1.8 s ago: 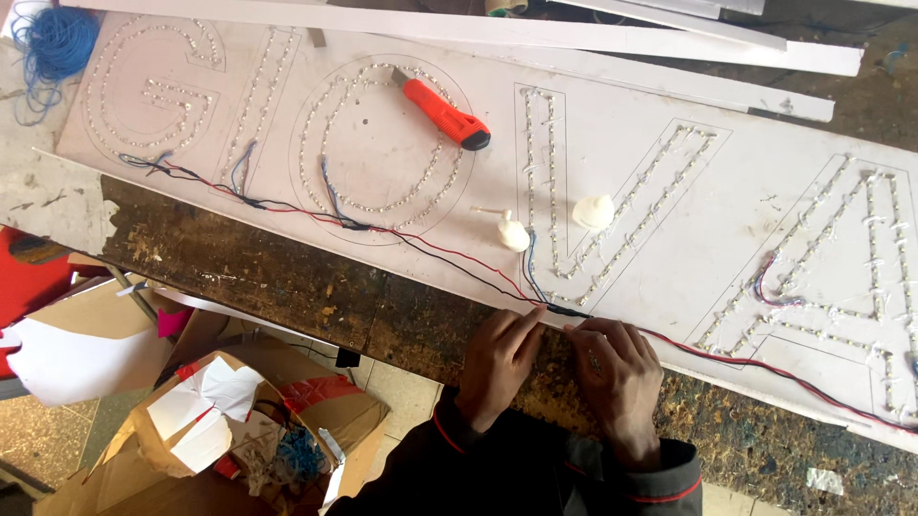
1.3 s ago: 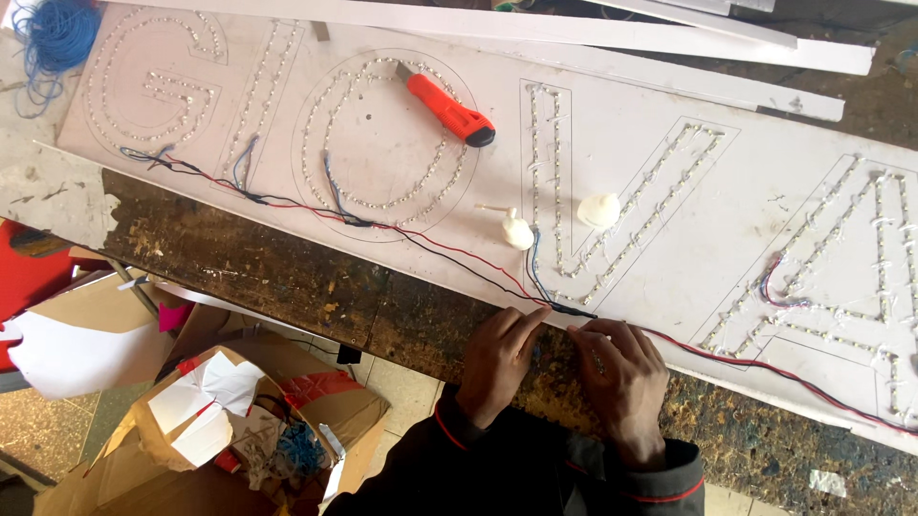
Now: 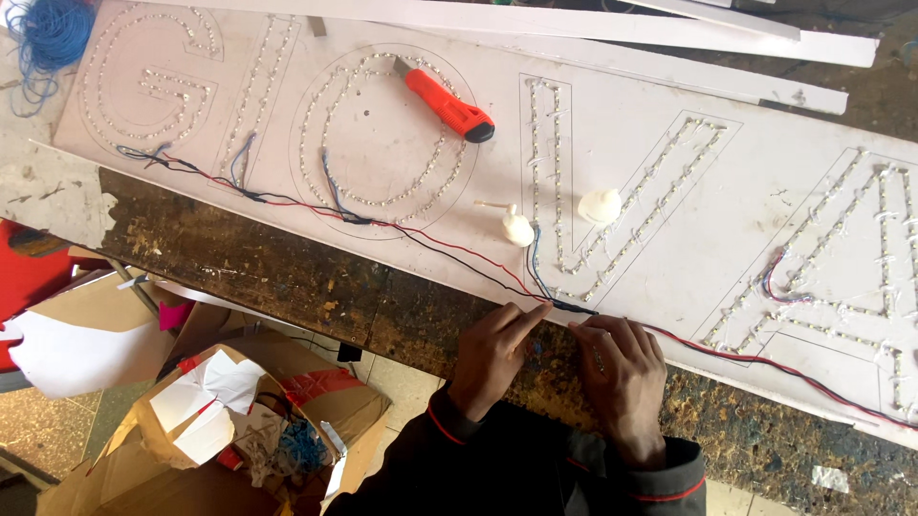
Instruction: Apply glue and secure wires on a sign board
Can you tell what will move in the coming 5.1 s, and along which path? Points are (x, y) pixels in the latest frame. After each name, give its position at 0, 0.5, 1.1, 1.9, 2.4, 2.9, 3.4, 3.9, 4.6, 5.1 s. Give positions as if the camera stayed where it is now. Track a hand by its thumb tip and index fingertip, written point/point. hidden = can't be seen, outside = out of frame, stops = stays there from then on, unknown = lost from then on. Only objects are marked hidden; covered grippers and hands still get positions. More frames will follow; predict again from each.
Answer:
translucent white glue bottle: (600, 206) (600, 206) (600, 206) (600, 206) (600, 206) (600, 206) (608, 264) (595, 295) (570, 311) (555, 309)
left hand: (516, 327)/(546, 300) (518, 325)/(546, 297) (524, 324)/(546, 299) (579, 364)/(582, 332) (572, 357)/(585, 333) (572, 354)/(587, 331) (574, 353)/(590, 334) (576, 353)/(586, 336) (581, 360)/(587, 343) (581, 358)/(587, 345)
right hand: (575, 331)/(576, 333) (590, 336)/(595, 327) (593, 338)/(598, 333) (590, 334)/(595, 336) (589, 339)/(594, 337) (593, 245)/(636, 184) (614, 278)/(610, 267) (593, 291)/(609, 299) (562, 316)/(569, 293) (549, 315)/(559, 295)

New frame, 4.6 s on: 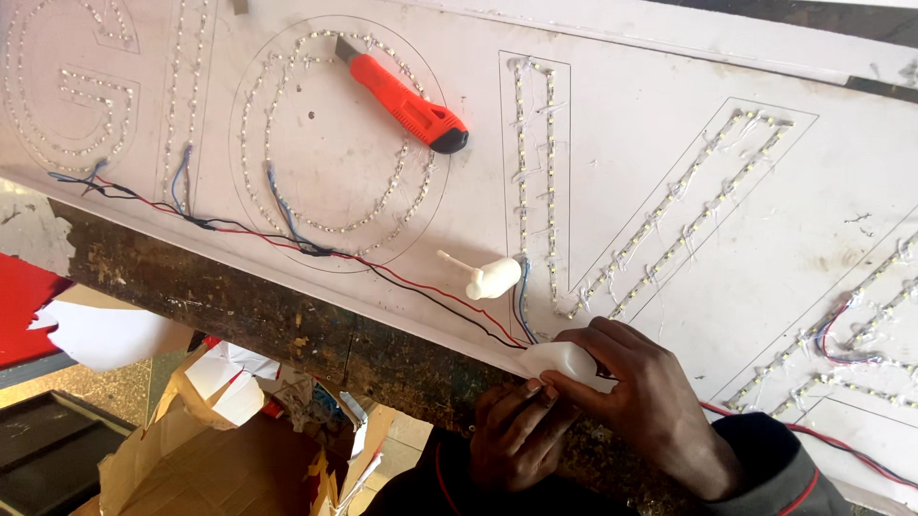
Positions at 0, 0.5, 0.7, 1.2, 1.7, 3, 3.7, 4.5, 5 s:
translucent white glue bottle: (559, 363) (543, 356) (536, 354) (542, 355) (554, 360) (595, 376) (632, 387) (718, 331) (643, 325)
left hand: (571, 418)/(578, 401) (571, 416)/(578, 404) (573, 415)/(575, 406) (574, 415)/(579, 403) (574, 419)/(578, 405) (573, 420)/(578, 405) (574, 437)/(581, 408) (580, 476)/(578, 408) (567, 439)/(571, 410)
right hand: (547, 379)/(558, 347) (532, 374)/(546, 345) (527, 370)/(545, 344) (531, 372)/(546, 338) (541, 379)/(555, 347) (577, 397)/(594, 369) (617, 408)/(632, 379) (714, 352)/(705, 324) (624, 334)/(647, 306)

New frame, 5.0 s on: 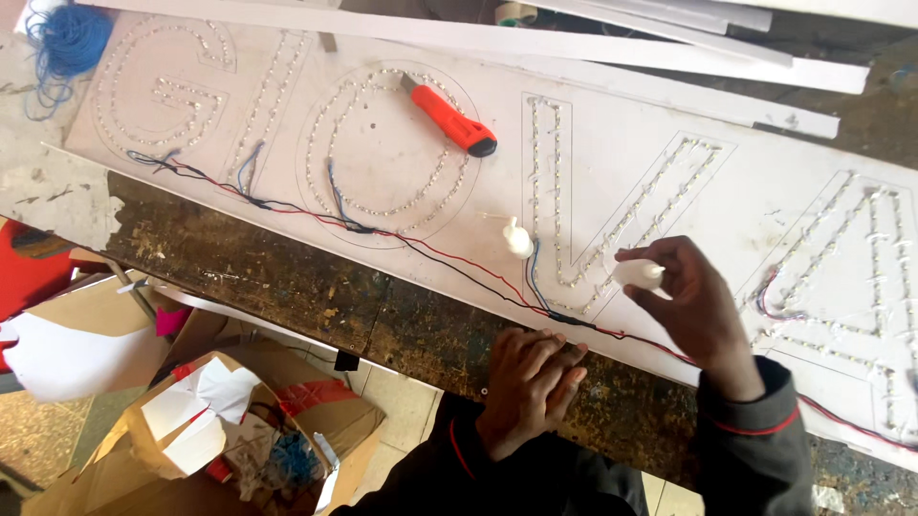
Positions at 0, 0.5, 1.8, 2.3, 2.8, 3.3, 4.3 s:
small white spray bottle with long nozzle: (518, 239) (518, 239) (668, 332) (641, 325) (665, 312) (701, 282) (683, 279)
left hand: (582, 368)/(583, 349) (573, 344)/(558, 359) (570, 344)/(568, 346) (566, 348)/(567, 348) (566, 347)/(557, 352) (566, 346)/(555, 356) (546, 339)/(560, 339)
right hand: (624, 287)/(641, 262) (621, 308)/(663, 265) (651, 322)/(651, 357) (627, 308)/(621, 330) (664, 303)/(641, 324) (672, 291)/(678, 265) (601, 366)/(611, 354)

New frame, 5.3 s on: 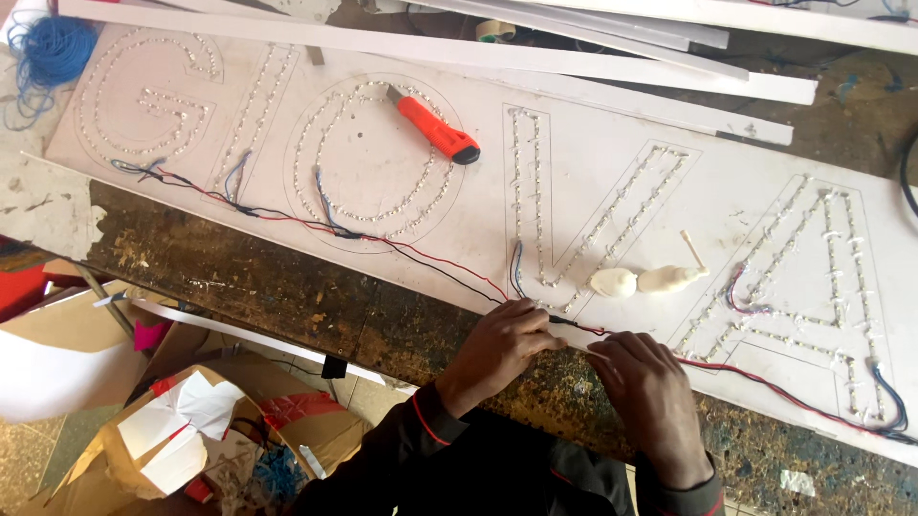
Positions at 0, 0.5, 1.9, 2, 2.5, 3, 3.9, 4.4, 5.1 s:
left hand: (554, 346)/(560, 340) (556, 343)/(570, 335) (537, 333)/(528, 345) (537, 331)/(531, 340) (514, 322)/(516, 320) (515, 324)/(514, 323) (496, 307)/(487, 311) (524, 336)/(521, 325) (560, 350)/(560, 344)
right hand: (587, 367)/(590, 351) (571, 350)/(582, 355) (552, 346)/(566, 356) (550, 345)/(569, 354) (541, 338)/(542, 340) (544, 336)/(546, 346) (498, 322)/(506, 331) (541, 348)/(537, 332) (634, 381)/(640, 373)

